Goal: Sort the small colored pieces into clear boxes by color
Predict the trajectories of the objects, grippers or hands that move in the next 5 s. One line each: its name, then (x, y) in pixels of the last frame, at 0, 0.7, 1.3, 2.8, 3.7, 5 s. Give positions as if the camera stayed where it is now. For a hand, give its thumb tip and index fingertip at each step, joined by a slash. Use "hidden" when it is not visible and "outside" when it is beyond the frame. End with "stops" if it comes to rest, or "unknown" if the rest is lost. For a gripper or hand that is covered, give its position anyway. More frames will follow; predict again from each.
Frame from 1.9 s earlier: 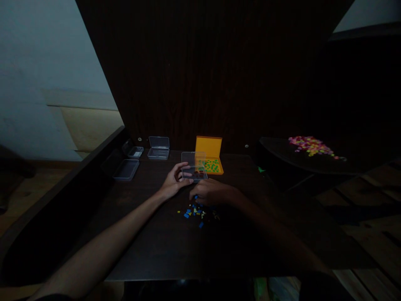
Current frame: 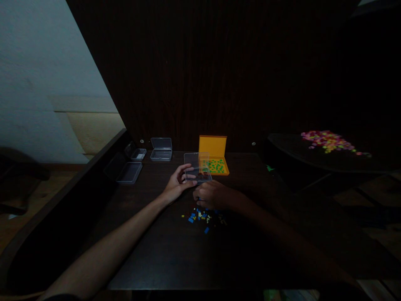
right hand: (199, 203)/(198, 201) (196, 205)/(193, 203) (193, 209)/(193, 205) (191, 207)/(191, 207) (191, 206)/(191, 205) (195, 175)/(191, 173)

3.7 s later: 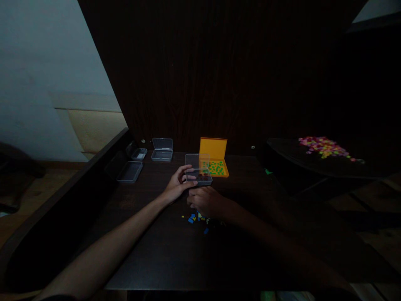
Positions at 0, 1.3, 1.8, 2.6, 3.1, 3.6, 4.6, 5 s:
right hand: (191, 207)/(191, 206) (195, 176)/(191, 174) (195, 173)/(191, 171) (194, 193)/(193, 192) (190, 198)/(190, 200) (197, 177)/(196, 176) (198, 181)/(193, 183) (195, 180)/(193, 179)

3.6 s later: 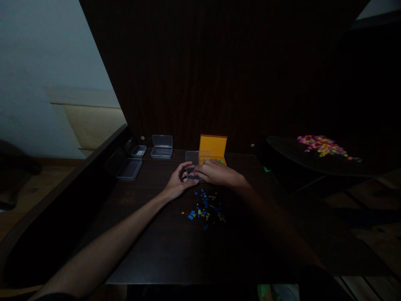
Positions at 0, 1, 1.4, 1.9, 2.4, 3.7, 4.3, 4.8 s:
right hand: (197, 174)/(196, 173) (198, 179)/(193, 180) (195, 177)/(193, 176) (200, 177)/(191, 178) (201, 186)/(195, 189) (200, 174)/(196, 173) (205, 184)/(201, 185) (203, 192)/(200, 194)

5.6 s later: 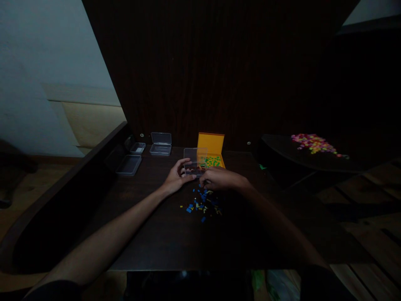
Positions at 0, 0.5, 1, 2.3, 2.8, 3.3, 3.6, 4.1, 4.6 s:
right hand: (207, 187)/(203, 190) (210, 190)/(206, 192) (211, 185)/(210, 187) (190, 173)/(190, 176) (192, 171)/(187, 173) (192, 176)/(187, 176) (191, 174)/(189, 175) (190, 173)/(188, 175) (193, 172)/(185, 175)

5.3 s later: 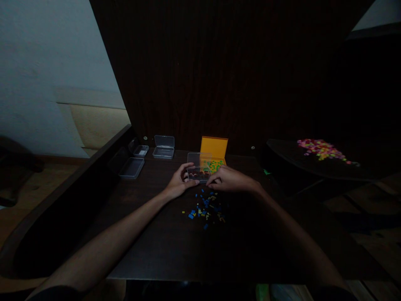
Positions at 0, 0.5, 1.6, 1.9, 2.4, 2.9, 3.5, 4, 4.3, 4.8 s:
right hand: (211, 186)/(207, 188) (207, 191)/(204, 193) (197, 177)/(192, 177) (206, 190)/(201, 192) (202, 189)/(202, 194) (197, 178)/(195, 178) (197, 177)/(192, 177) (201, 175)/(196, 176) (206, 198)/(203, 199) (204, 198)/(201, 202)

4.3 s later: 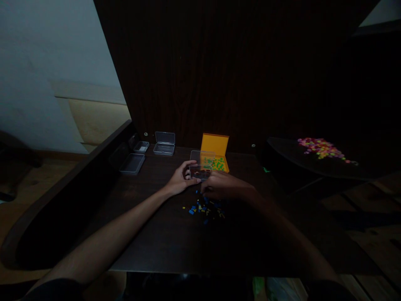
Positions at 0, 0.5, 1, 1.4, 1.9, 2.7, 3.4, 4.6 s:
right hand: (207, 195)/(203, 195) (205, 195)/(201, 198) (206, 197)/(201, 199) (204, 195)/(203, 198) (201, 178)/(196, 179) (205, 180)/(201, 180) (201, 193)/(199, 196) (209, 172)/(204, 171)

